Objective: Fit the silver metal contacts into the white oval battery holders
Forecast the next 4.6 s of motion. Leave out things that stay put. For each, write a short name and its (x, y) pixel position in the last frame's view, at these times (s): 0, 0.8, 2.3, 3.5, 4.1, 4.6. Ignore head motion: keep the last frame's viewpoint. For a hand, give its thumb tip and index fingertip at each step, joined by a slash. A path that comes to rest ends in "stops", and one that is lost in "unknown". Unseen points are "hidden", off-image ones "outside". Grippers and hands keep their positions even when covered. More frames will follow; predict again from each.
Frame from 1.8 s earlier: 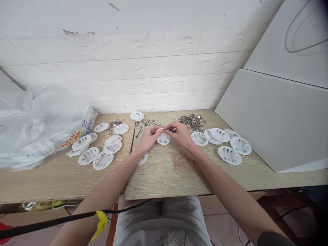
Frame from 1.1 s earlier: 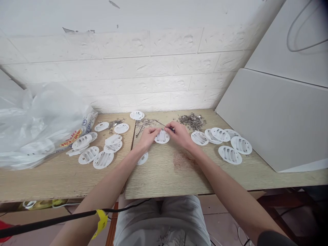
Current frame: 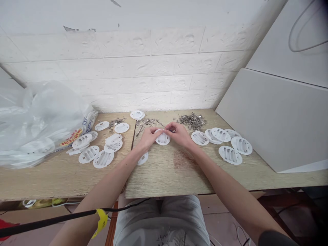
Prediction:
white oval battery holder: (162, 138) (162, 139) (157, 127) (157, 126) (162, 129) (164, 138)
left hand: (165, 130)/(166, 131) (164, 134)/(165, 133) (155, 118)/(158, 122) (152, 117)/(155, 122) (161, 123)/(162, 124) (167, 132)/(164, 127)
right hand: (165, 130)/(165, 130) (163, 131)/(163, 129) (170, 128)/(170, 133) (172, 126)/(172, 130) (165, 128)/(165, 129) (165, 131)/(165, 130)

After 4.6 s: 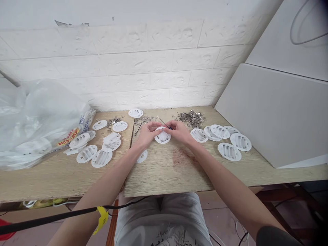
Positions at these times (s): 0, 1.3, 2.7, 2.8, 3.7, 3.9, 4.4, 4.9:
white oval battery holder: (162, 136) (164, 143) (164, 137) (162, 134) (161, 131) (164, 129) (192, 134) (166, 138)
small thin screwdriver: (165, 124) (164, 131) (164, 126) (163, 123) (164, 122) (168, 119) (198, 121) (170, 125)
left hand: (165, 130)/(162, 125) (163, 140)/(162, 139) (162, 130)/(163, 130) (161, 126)/(162, 130) (161, 124)/(161, 130) (160, 124)/(161, 128) (160, 132)/(160, 135) (163, 139)/(162, 142)
right hand: (163, 129)/(163, 128) (166, 140)/(168, 139) (163, 132)/(166, 130) (164, 127)/(165, 128) (165, 125)/(163, 125) (168, 122)/(167, 123) (195, 125)/(195, 127) (170, 128)/(171, 129)

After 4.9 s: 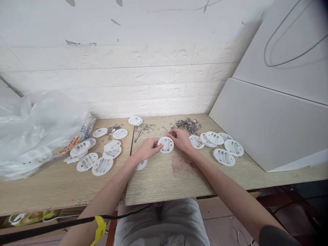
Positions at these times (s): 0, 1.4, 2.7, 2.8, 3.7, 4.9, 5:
white oval battery holder: (166, 144) (158, 139) (153, 139) (153, 139) (155, 140) stops
small thin screwdriver: (169, 132) (164, 125) (157, 132) (157, 132) (161, 130) stops
left hand: (163, 145)/(161, 148) (158, 137)/(158, 136) (156, 136)/(155, 137) (156, 136)/(155, 137) (156, 136)/(156, 134) (161, 135)/(161, 135) (160, 135)/(160, 136)
right hand: (169, 134)/(169, 135) (163, 132)/(162, 131) (155, 136)/(157, 139) (155, 137)/(157, 139) (159, 134)/(161, 135) (159, 135)/(159, 138) (159, 135)/(160, 138)

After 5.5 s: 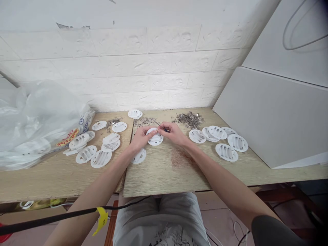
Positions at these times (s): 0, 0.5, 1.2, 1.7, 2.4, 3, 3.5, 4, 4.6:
white oval battery holder: (155, 137) (154, 136) (159, 133) stops

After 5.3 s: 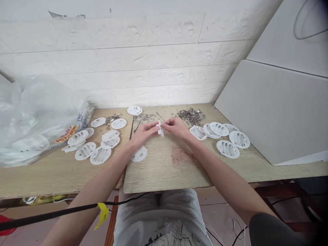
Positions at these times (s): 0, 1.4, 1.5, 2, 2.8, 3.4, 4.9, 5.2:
white oval battery holder: (160, 129) (160, 130) (160, 130) (155, 125) (148, 122) (149, 122) (154, 127) (155, 128)
left hand: (161, 127)/(164, 123) (161, 129)/(162, 123) (161, 128)/(163, 124) (154, 121)/(159, 121) (145, 118)/(151, 117) (146, 117)/(151, 117) (154, 123)/(157, 128) (157, 125)/(158, 132)
right hand: (162, 126)/(165, 130) (161, 125)/(164, 130) (161, 124)/(164, 130) (160, 124)/(163, 126) (163, 123)/(158, 123) (163, 124)/(159, 125) (164, 125)/(160, 128) (165, 126)/(161, 129)

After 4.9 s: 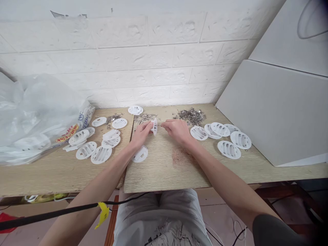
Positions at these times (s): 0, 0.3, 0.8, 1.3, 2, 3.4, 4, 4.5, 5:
white oval battery holder: (155, 127) (156, 128) (151, 122) (151, 122) (154, 126) (155, 126) (154, 122) (153, 127) (162, 130)
small thin screwdriver: (160, 125) (160, 124) (161, 121) (161, 123) (160, 125) (159, 126) (161, 121) (165, 118) (169, 116)
left hand: (155, 123)/(158, 128) (158, 124)/(159, 132) (150, 118)/(153, 119) (150, 118)/(154, 118) (154, 122)/(158, 126) (155, 122)/(159, 124) (152, 120)/(157, 119) (152, 124)/(153, 120) (159, 126)/(160, 125)
right hand: (165, 125)/(161, 128) (166, 126)/(162, 129) (164, 122)/(161, 125) (163, 123)/(160, 126) (163, 125)/(160, 126) (163, 129)/(160, 131) (158, 123)/(156, 126) (157, 122)/(158, 122) (170, 111)/(166, 116)

